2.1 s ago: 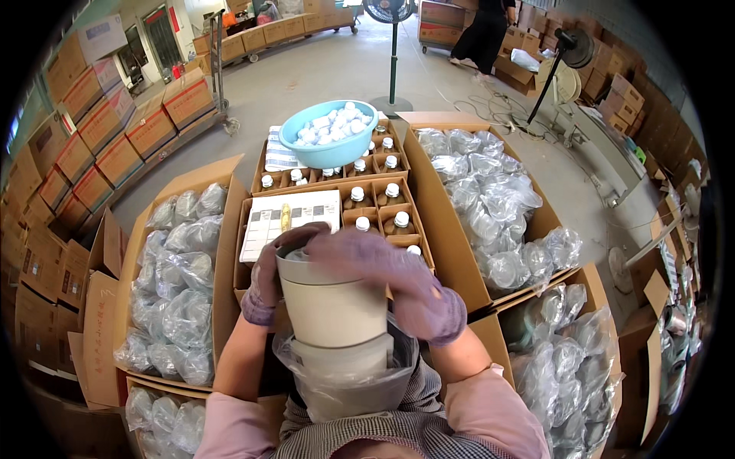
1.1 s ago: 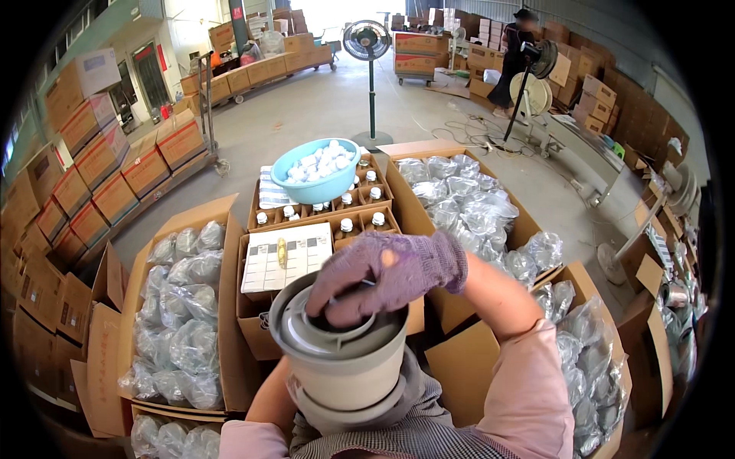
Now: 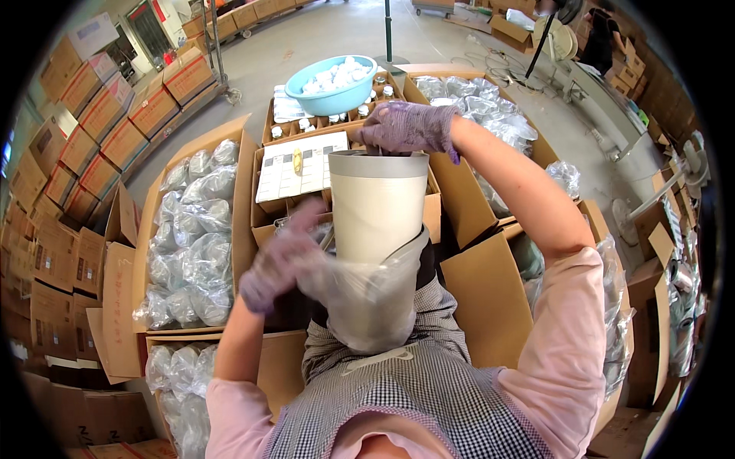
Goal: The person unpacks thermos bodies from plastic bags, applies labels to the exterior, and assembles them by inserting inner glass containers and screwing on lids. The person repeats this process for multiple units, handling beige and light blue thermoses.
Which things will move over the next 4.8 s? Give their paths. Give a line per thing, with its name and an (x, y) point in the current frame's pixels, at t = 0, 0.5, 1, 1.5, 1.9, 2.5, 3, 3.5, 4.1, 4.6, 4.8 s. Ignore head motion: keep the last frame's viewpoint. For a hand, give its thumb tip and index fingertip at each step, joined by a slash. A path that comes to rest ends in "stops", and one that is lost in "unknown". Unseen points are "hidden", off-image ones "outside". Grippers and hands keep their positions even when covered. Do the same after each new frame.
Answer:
beige thermos body: (377, 247) (380, 250) (421, 235) (523, 206) (549, 209) (535, 265) (506, 263) (513, 274) (510, 261) (539, 247) hidden
gray screw lid of beige thermos: (379, 161) (369, 178) (459, 173) (476, 142) (559, 198) (546, 255) (505, 245) (513, 263) (513, 248) (539, 240) hidden
clear plastic bag of beige thermos: (365, 296) (372, 242) (431, 221) (517, 200) (551, 203) (538, 262) (505, 256) (514, 272) (511, 258) (540, 245) hidden
light blue thermos body: hidden hidden (548, 237) (548, 237) (548, 237) (548, 237) (548, 237) (548, 237) (554, 239) (603, 217) (603, 204)
clear plastic bag of blue thermos: hidden hidden (555, 232) (555, 232) (555, 232) (555, 232) (555, 232) (555, 232) (556, 234) (615, 210) (609, 201)
gray screw lid of blue thermos: hidden hidden hidden hidden hidden hidden hidden hidden hidden (640, 200) (596, 217)
left hand: (313, 247)/(319, 234) (283, 190)/(283, 157) (344, 256)/(339, 251) (520, 200)/(529, 191) (545, 271)/(548, 265) (526, 303)/(521, 300) (515, 309)/(514, 304) (521, 314)/(520, 310) (513, 304)/(513, 300) (543, 276)/(546, 267) (520, 197)/(540, 220)
right hand: (356, 149)/(372, 145) (374, 169)/(378, 149) (514, 180)/(502, 178) (500, 280)/(508, 268) (502, 293)/(510, 281) (564, 307)/(562, 300) (542, 268)/(542, 262) (522, 278)/(521, 276) (529, 268)/(527, 266) (602, 245)/(606, 241) (560, 251)/(580, 235)

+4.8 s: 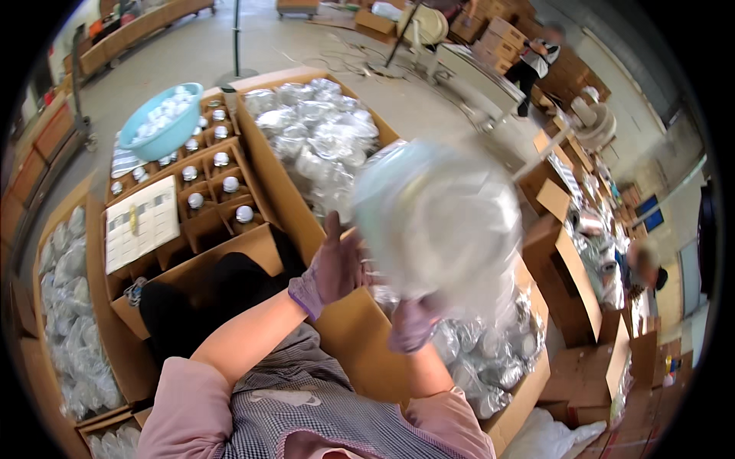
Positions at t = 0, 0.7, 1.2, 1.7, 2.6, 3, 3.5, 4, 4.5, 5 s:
light blue thermos body: (434, 229) (141, 311) (138, 297) (97, 259) (142, 289) (142, 294) (142, 294) (142, 296) (144, 290) (150, 297)
clear plastic bag of blue thermos: (439, 229) (129, 309) (163, 359) (89, 294) (146, 346) (145, 348) (145, 347) (147, 351) stops
gray screw lid of blue thermos: (448, 224) (148, 221) (152, 223) (144, 218) (155, 217) (154, 220) (155, 218) (154, 219) (157, 216) (167, 214)
yellow utility knife: (134, 220) (134, 220) (134, 220) (136, 210) (135, 272) (142, 270) (147, 263) hidden hidden hidden
black oval sticker: hidden (175, 249) (172, 260) (163, 263) (180, 258) (180, 259) (182, 260) (180, 260) (152, 266) (137, 269)
left hand: (344, 218)/(380, 233) (184, 331)/(156, 298) (200, 416)/(204, 405) (147, 212)/(134, 215) (117, 276)/(127, 260) (137, 273)/(136, 260) (160, 264)/(149, 256) (148, 262)/(139, 258) (184, 300)/(170, 298) (130, 270)/(127, 281)
right hand: (401, 275)/(428, 249) (171, 214)/(162, 199) (169, 242)/(162, 207) (162, 228)/(151, 204) (164, 216)/(163, 201) (165, 217)/(162, 202) (167, 216)/(165, 201) (165, 217)/(166, 204) (169, 217)/(170, 204) (186, 207)/(185, 199)

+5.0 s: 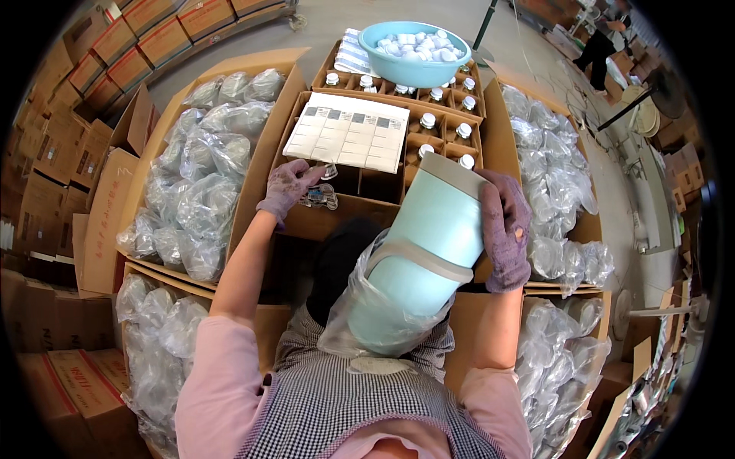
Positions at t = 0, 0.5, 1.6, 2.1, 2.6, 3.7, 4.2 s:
light blue thermos body: (419, 262) (430, 274) (407, 235) (404, 247) (401, 245) (393, 245) (389, 247)
clear plastic bag of blue thermos: (379, 319) (388, 322) (377, 306) (376, 314) (376, 318) (366, 317) (363, 318)
gray screw lid of blue thermos: (455, 174) (469, 192) (434, 159) (432, 165) (431, 163) (423, 165) (420, 167)
yellow utility knife: hidden hidden (402, 227) (431, 223) hidden hidden hidden
black oval sticker: (327, 172) (335, 149) stops
small blue and white barcode sticker: hidden hidden (435, 216) (449, 225) (451, 223) hidden hidden
left hand: (322, 170)/(309, 177) (327, 150)/(298, 150) (396, 215)/(396, 205) (431, 217)/(417, 212) (454, 252)/(438, 260) (444, 234)/(437, 224) (437, 248)/(436, 243)
right hand: (487, 189)/(481, 176) (489, 192)/(484, 183) (476, 181)/(465, 172) (479, 185)/(473, 179) (472, 184)/(469, 177) (468, 187)/(464, 173) (464, 192)/(462, 177)

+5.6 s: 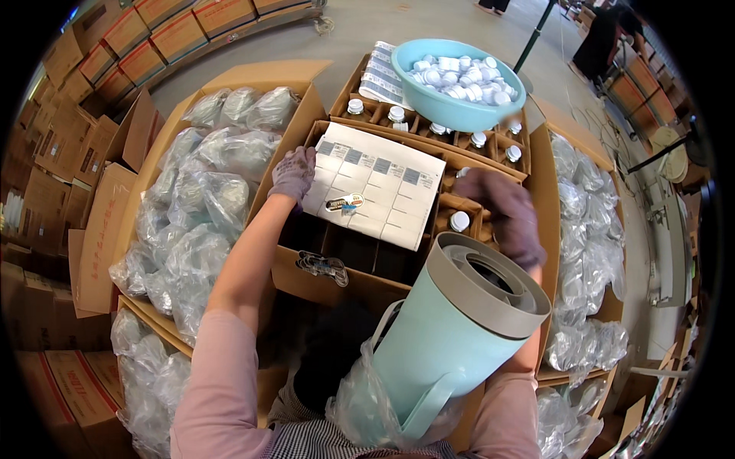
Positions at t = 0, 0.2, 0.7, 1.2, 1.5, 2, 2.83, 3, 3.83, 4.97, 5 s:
light blue thermos body: (436, 350) (436, 350) (436, 350) (436, 350) (436, 350) (436, 350) (436, 350) (436, 350) (436, 350) (397, 294) (397, 294)
clear plastic bag of blue thermos: (373, 407) (373, 407) (373, 407) (373, 407) (373, 407) (373, 407) (373, 407) (373, 407) (373, 407) (368, 386) (368, 386)
gray screw lid of blue thermos: (489, 281) (489, 281) (489, 281) (489, 281) (489, 281) (489, 281) (489, 281) (489, 281) (489, 281) (444, 226) (445, 227)
yellow utility knife: hidden hidden hidden (313, 144) (315, 137) (310, 140) (305, 147) hidden hidden (356, 190) (356, 190)
white printed product label: (333, 150) (333, 150) (333, 150) (336, 155) (333, 153) (331, 153) (333, 145) (360, 148) (378, 169) (454, 326) (454, 326)
left hand: (315, 150)/(304, 154) (339, 154)/(317, 140) (326, 141)/(324, 143) (332, 145)/(331, 148) (333, 141)/(331, 146) (326, 142)/(327, 149) (318, 149)/(310, 153) (321, 147)/(306, 144) (369, 162)/(361, 156) (428, 340)/(426, 337) (429, 340)/(426, 336)
right hand: (491, 184)/(465, 181) (396, 165)/(393, 159) (336, 157)/(337, 131) (333, 156)/(336, 143) (336, 153)/(337, 143) (342, 158)/(334, 149) (345, 156)/(347, 149) (372, 138)/(374, 136) (383, 159)/(384, 150) (492, 312)/(486, 293) (492, 316)/(486, 300)

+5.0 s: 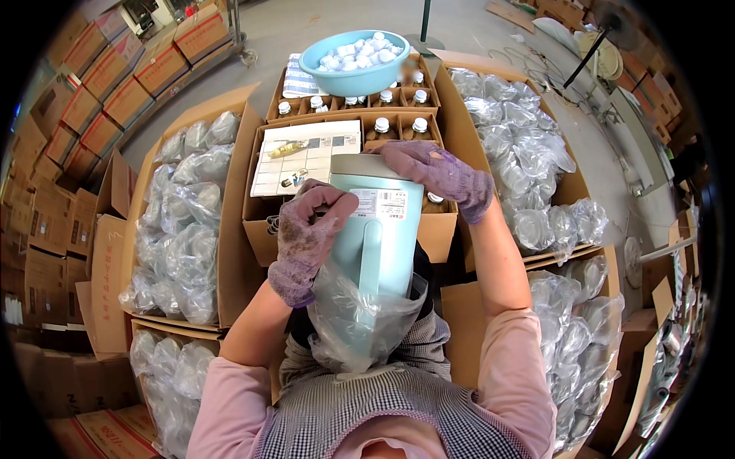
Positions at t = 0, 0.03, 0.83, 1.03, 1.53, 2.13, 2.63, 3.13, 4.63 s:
light blue thermos body: (370, 250) (370, 250) (370, 249) (371, 248) (372, 249) (371, 252) (365, 277) (347, 267) (359, 231)
clear plastic bag of blue thermos: (359, 321) (360, 321) (363, 325) (364, 324) (364, 323) (359, 322) (346, 341) (349, 342) (363, 314)
gray screw lid of blue thermos: (374, 166) (375, 166) (374, 169) (376, 167) (377, 168) (373, 171) (367, 194) (330, 187) (370, 120)
left hand: (350, 207)/(348, 206) (351, 206)/(349, 206) (349, 210)/(348, 206) (352, 210)/(348, 206) (350, 208)/(344, 200) (337, 175)/(334, 153) (325, 252)/(339, 232) (272, 165)/(317, 166) (358, 120)/(367, 111)
right hand: (394, 174)/(369, 152) (394, 176)/(369, 155) (394, 210)/(369, 161) (395, 211)/(374, 158) (398, 210)/(377, 165) (372, 203)/(372, 165) (385, 197)/(375, 198) (366, 168)/(350, 132) (382, 120)/(384, 82)

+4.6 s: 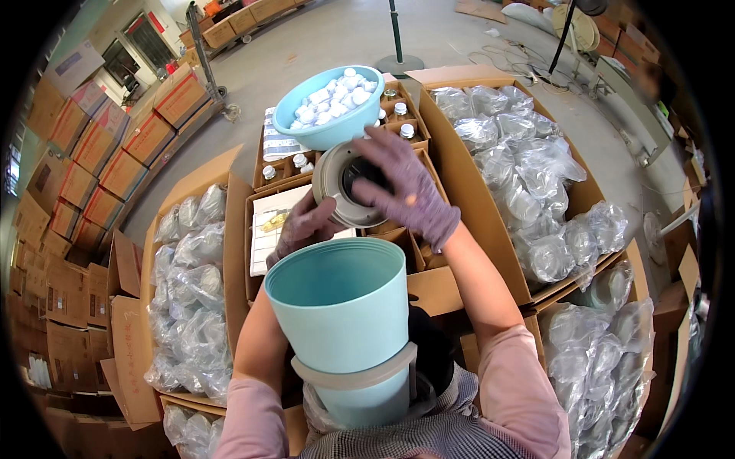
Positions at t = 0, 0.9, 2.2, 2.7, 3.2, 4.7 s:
light blue thermos body: (350, 339) (350, 339) (350, 339) (355, 340) (359, 354) (373, 366)
gray screw lid of blue thermos: (354, 185) (387, 204) (378, 221) (348, 230) (304, 242) (327, 260)
silver glass thermos liner with white cap: hidden (448, 247) (316, 179) (294, 229) (350, 299) (359, 322)
left hand: (335, 198)/(347, 179) (396, 249)/(383, 199) (331, 171)/(361, 157) (287, 244)/(329, 215) (311, 302)/(318, 256) (322, 301)/(339, 279)
right hand: (363, 191)/(356, 145) (381, 202)/(383, 176) (347, 196)/(330, 158) (356, 184)/(339, 127) (353, 290)/(386, 247) (367, 323)/(369, 293)

